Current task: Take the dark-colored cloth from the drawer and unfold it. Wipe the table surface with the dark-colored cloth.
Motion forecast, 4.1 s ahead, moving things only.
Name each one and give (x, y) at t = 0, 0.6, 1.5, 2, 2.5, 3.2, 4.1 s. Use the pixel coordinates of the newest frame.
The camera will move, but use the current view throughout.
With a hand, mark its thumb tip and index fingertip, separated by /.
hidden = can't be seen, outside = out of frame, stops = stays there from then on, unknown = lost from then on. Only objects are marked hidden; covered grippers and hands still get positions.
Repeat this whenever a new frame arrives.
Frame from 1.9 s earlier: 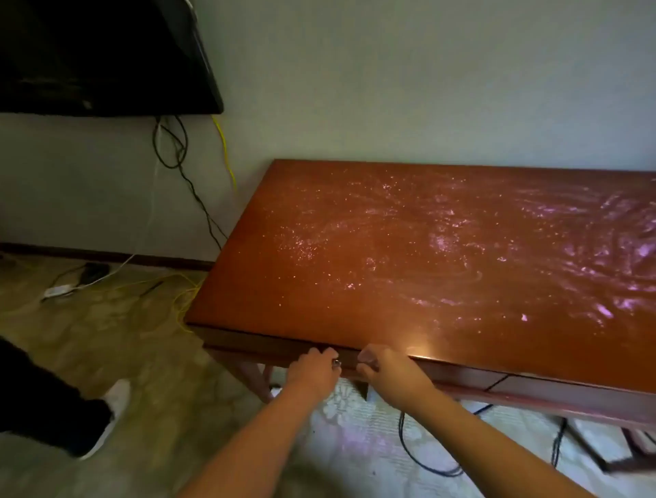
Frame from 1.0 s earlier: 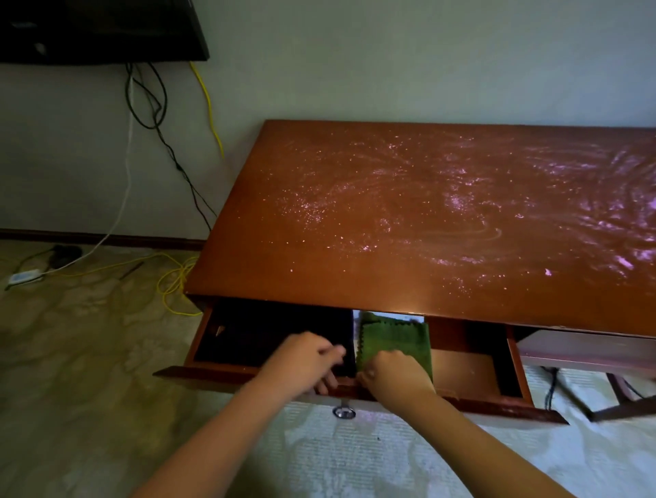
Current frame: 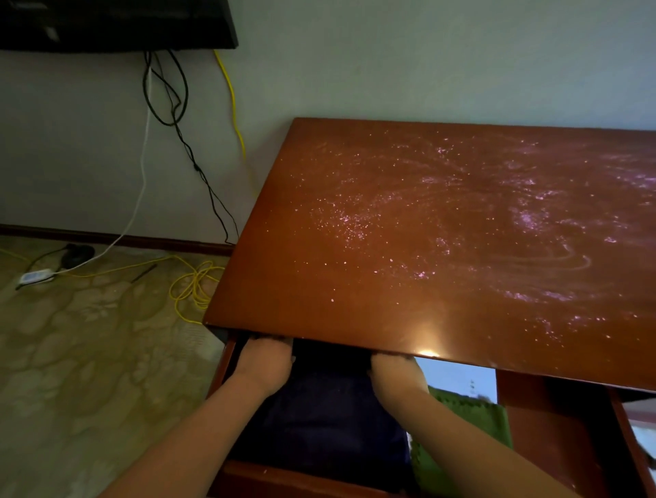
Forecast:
dark purple cloth: (323, 411) (314, 383) (289, 232) (295, 196) (283, 289) (294, 244) (338, 128)
left hand: (294, 349)/(287, 337) (283, 329)/(273, 319) (231, 179)/(229, 185) (261, 180)/(269, 191) (263, 238)/(255, 246) (308, 248)/(301, 226) (337, 128)/(327, 115)
right hand: (382, 367)/(374, 362) (384, 329)/(377, 321) (370, 185)/(384, 196) (363, 180)/(368, 191) (360, 247)/(369, 252) (307, 240)/(340, 223) (342, 127)/(353, 115)

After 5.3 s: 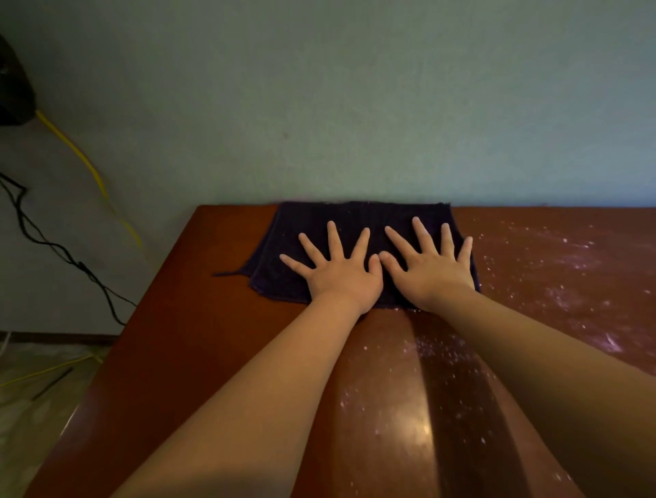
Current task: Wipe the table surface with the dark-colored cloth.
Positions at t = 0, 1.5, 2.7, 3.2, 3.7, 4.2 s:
dark purple cloth: (361, 255) (394, 439) (393, 452) (394, 460) outside outside
left hand: (374, 251)/(362, 223) (411, 460)/(390, 390) (414, 467)/(394, 394) (412, 480)/(391, 404) outside unknown
right hand: (380, 252)/(388, 221) (424, 464)/(435, 391) (429, 475)/(437, 401) (425, 483)/(432, 405) outside unknown

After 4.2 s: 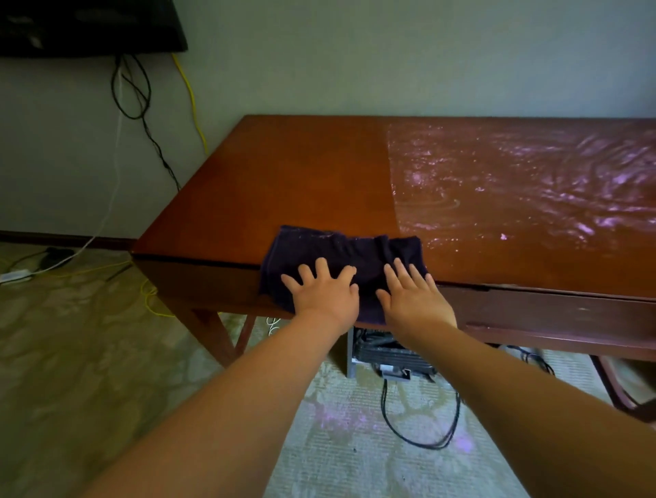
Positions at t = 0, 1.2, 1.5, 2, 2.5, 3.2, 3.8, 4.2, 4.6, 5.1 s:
dark purple cloth: (348, 272) (394, 247) (384, 227) (391, 217) (397, 201) (400, 143) (400, 134) (382, 138) (391, 137) (394, 136)
left hand: (353, 280)/(348, 265) (407, 214)/(386, 194) (394, 196)/(377, 180) (402, 187)/(384, 169) (405, 173)/(387, 158) (404, 119)/(390, 113) (391, 114)/(378, 118) (372, 112)/(358, 123) (388, 113)/(386, 115) (392, 115)/(385, 115)
right hand: (379, 286)/(385, 260) (414, 216)/(437, 198) (401, 198)/(423, 182) (408, 188)/(429, 171) (412, 174)/(429, 158) (410, 122)/(420, 114) (399, 111)/(405, 118) (380, 117)/(390, 123) (391, 117)/(397, 120) (397, 118)/(399, 117)

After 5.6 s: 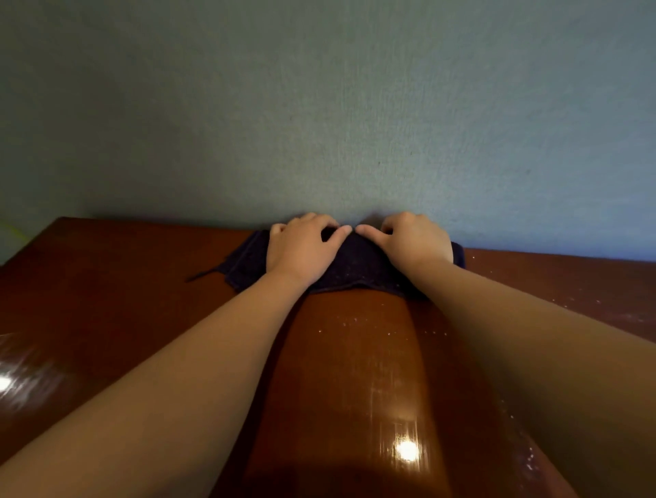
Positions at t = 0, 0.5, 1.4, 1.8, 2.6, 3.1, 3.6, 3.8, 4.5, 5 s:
dark purple cloth: (346, 262) (344, 259) (346, 336) (387, 288) (496, 320) outside outside hidden hidden hidden
left hand: (346, 221)/(336, 224) (325, 270)/(322, 263) (341, 324)/(327, 286) (400, 270)/(387, 234) (519, 316)/(508, 269) outside unknown
right hand: (355, 224)/(385, 248) (366, 271)/(359, 251) (365, 325)/(360, 287) (411, 269)/(408, 237) (526, 312)/(514, 271) outside unknown

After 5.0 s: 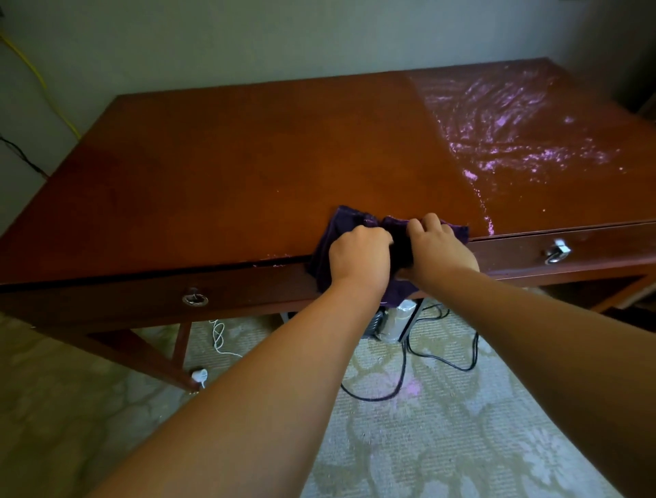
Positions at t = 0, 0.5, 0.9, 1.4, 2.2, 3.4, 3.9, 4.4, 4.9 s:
dark purple cloth: (392, 255) (404, 294) (379, 268) (288, 130) (283, 183) (334, 253) (331, 236) (331, 244) (321, 243)
left hand: (376, 235)/(386, 233) (411, 257)/(396, 255) (357, 263)/(356, 255) (226, 116)/(247, 119) (283, 182)/(280, 165) (318, 231)/(316, 210) (304, 214)/(306, 211) (314, 202)/(301, 226) (300, 233)/(301, 217)
right hand: (395, 273)/(407, 231) (440, 269)/(418, 262) (473, 237)/(435, 230) (333, 120)/(333, 106) (283, 180)/(287, 165) (345, 232)/(340, 207) (351, 196)/(357, 190) (348, 221)/(362, 214) (345, 222)/(353, 218)

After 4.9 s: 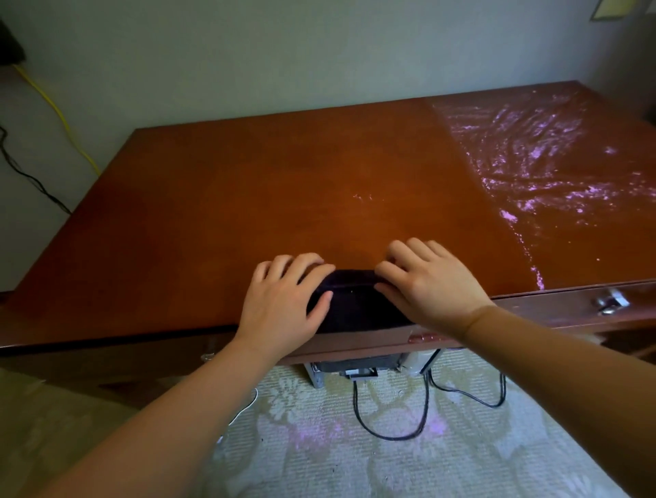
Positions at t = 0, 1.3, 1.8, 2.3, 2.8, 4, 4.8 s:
dark purple cloth: (351, 301) (353, 193) (377, 211) (456, 296) (543, 287) (472, 125) (470, 104)
left hand: (328, 290)/(327, 268) (332, 176)/(326, 167) (365, 205)/(367, 184) (447, 283)/(448, 253) (543, 267)/(535, 240) (472, 110)/(452, 97) (457, 88)/(446, 110)
right hand: (378, 280)/(385, 272) (387, 167)/(384, 158) (369, 202)/(363, 177) (453, 281)/(448, 242) (557, 264)/(557, 231) (476, 110)/(477, 94) (479, 87)/(469, 92)

